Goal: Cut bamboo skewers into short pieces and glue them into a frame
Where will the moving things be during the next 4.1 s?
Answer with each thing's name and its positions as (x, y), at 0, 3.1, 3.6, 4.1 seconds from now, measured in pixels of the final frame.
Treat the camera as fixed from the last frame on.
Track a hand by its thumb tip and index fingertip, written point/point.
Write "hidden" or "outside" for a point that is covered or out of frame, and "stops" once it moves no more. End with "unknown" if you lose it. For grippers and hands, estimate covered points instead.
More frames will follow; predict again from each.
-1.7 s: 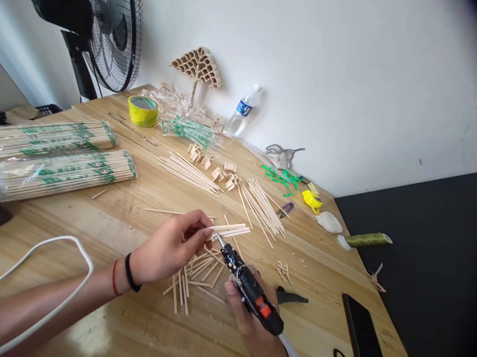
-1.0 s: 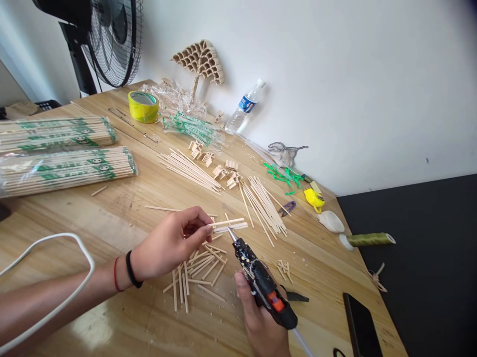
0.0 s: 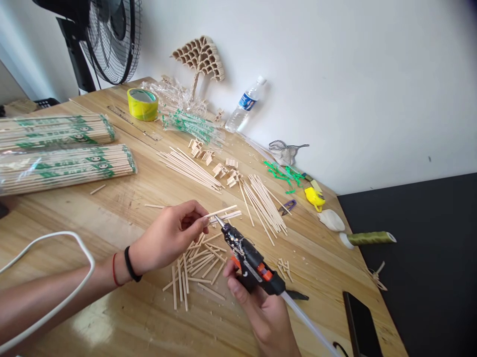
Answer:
black hot glue gun: (251, 259) (270, 254) (256, 256) (258, 257)
right hand: (233, 277)/(229, 269) (254, 264)/(247, 271) (241, 267)/(236, 264) (241, 265)/(237, 261)

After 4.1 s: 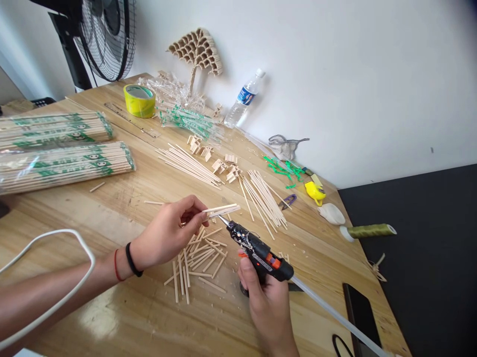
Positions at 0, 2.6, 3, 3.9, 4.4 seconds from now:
black hot glue gun: (258, 251) hidden (254, 252) (268, 256) (277, 258)

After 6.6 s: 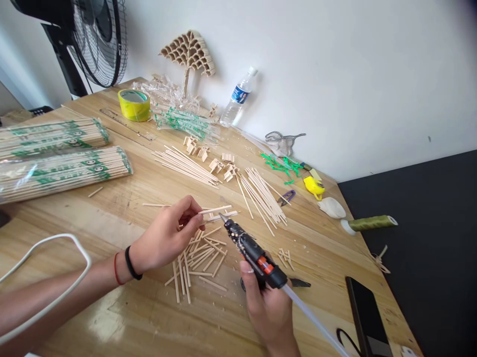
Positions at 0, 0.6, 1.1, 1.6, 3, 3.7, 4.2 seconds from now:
black hot glue gun: (253, 253) (263, 251) (253, 253) (266, 250) (258, 252) (251, 253) (256, 253)

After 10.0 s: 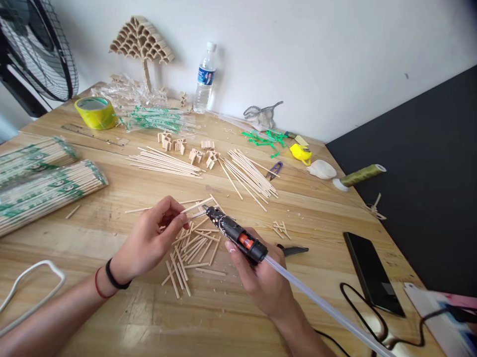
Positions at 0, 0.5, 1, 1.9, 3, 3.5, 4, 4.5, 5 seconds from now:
black hot glue gun: (236, 234) (235, 234) (234, 234) (235, 235) (248, 227) (242, 226) (238, 229) stops

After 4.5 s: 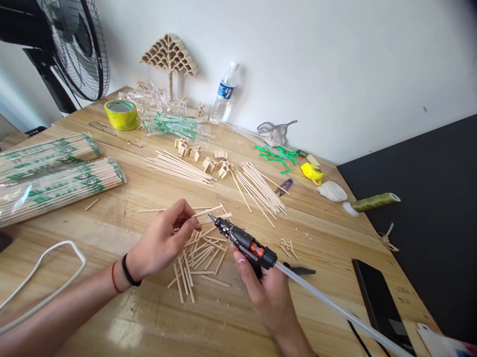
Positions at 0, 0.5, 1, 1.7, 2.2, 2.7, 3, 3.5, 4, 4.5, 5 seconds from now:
black hot glue gun: (244, 242) (247, 243) (256, 240) (247, 242) (250, 242) (244, 244) stops
left hand: (201, 217)/(196, 225) (201, 218)/(196, 225) (203, 220)/(198, 228) (203, 223)/(200, 231) stops
right hand: (237, 252)/(229, 255) (237, 253)/(229, 253) (243, 250)/(236, 249) (236, 253)/(230, 256) (239, 253)/(233, 251) (234, 253)/(232, 260) stops

